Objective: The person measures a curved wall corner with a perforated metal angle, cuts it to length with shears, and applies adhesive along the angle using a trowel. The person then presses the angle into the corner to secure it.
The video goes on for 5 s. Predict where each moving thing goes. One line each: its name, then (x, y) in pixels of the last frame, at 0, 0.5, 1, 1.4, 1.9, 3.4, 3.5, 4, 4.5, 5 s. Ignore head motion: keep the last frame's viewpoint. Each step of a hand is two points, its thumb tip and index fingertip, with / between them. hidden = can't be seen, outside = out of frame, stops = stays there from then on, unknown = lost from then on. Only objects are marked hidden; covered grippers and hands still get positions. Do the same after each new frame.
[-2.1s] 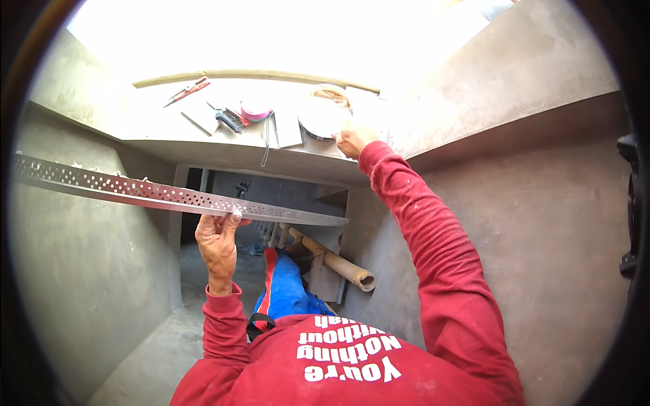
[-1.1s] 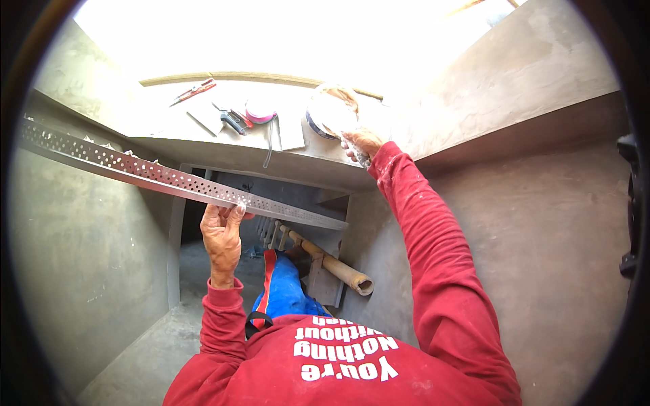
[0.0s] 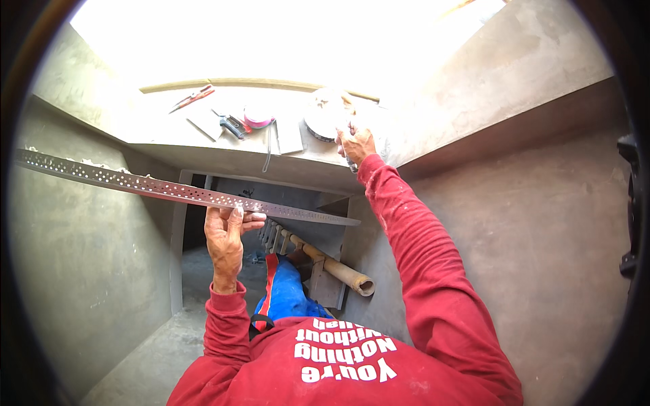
perforated metal angle strip: (208, 198) (199, 203) (197, 245) (206, 251) (205, 250) (199, 238) (201, 237) (211, 232) (220, 229) (213, 221)
putty knife: (345, 137) (313, 190) (265, 228) (270, 249) (282, 265) (282, 225) (277, 234) (287, 244) (293, 231) (297, 265)
left hand: (238, 207)/(235, 197) (240, 215)/(237, 203) (256, 238)/(255, 230) (259, 236)/(259, 231) (250, 236)/(247, 227) (239, 221)/(225, 214) (242, 221)/(229, 213) (254, 217)/(238, 208) (256, 217)/(242, 210) (252, 212)/(237, 206)
right hand: (335, 131)/(336, 132) (311, 202)/(312, 195) (283, 238)/(275, 231) (285, 252)/(273, 241) (295, 255)/(282, 245) (292, 248)/(284, 218) (286, 253)/(278, 222) (306, 261)/(292, 237) (301, 232)/(287, 243) (303, 263)/(295, 276)

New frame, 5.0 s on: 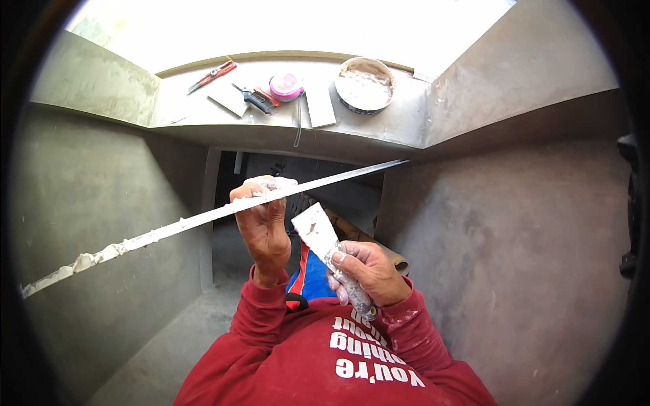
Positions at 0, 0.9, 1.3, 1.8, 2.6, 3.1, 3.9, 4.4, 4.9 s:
perforated metal angle strip: (239, 206) (246, 205) (259, 208) (265, 200) (301, 95) (305, 93) (306, 93) (304, 92) (302, 100)
putty knife: (330, 251) (413, 142) (393, 99) (385, 116) (380, 93) (380, 101) (373, 108) (378, 125) (385, 109)
left hand: (282, 195)/(265, 189) (270, 197)/(257, 192) (291, 203)/(279, 199) (300, 197)/(291, 192) (335, 122)/(331, 109) (333, 117)/(326, 106) (333, 117)/(325, 107) (333, 116)/(327, 107) (327, 123)/(321, 109)
right hand: (337, 249)/(329, 262) (413, 169)/(411, 157) (391, 104)/(398, 112) (383, 110)/(383, 117) (390, 102)/(391, 104) (387, 103)/(387, 101) (364, 115)/(371, 121) (374, 116)/(373, 126) (380, 111)/(380, 112)

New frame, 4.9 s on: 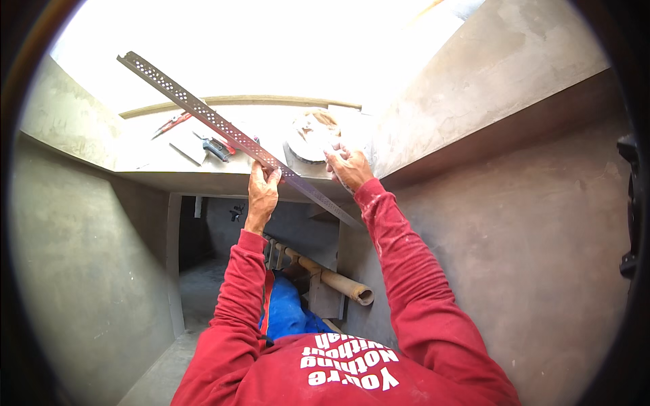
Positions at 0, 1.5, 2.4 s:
perforated metal angle strip: (252, 148) (228, 271) (224, 260)
putty knife: (331, 150) (325, 286) (342, 291)
left hand: (276, 169)/(271, 156) (242, 267)/(222, 260) (217, 265)/(196, 255)
right hand: (326, 153)/(327, 153) (346, 288)/(337, 282) (357, 289)/(352, 278)

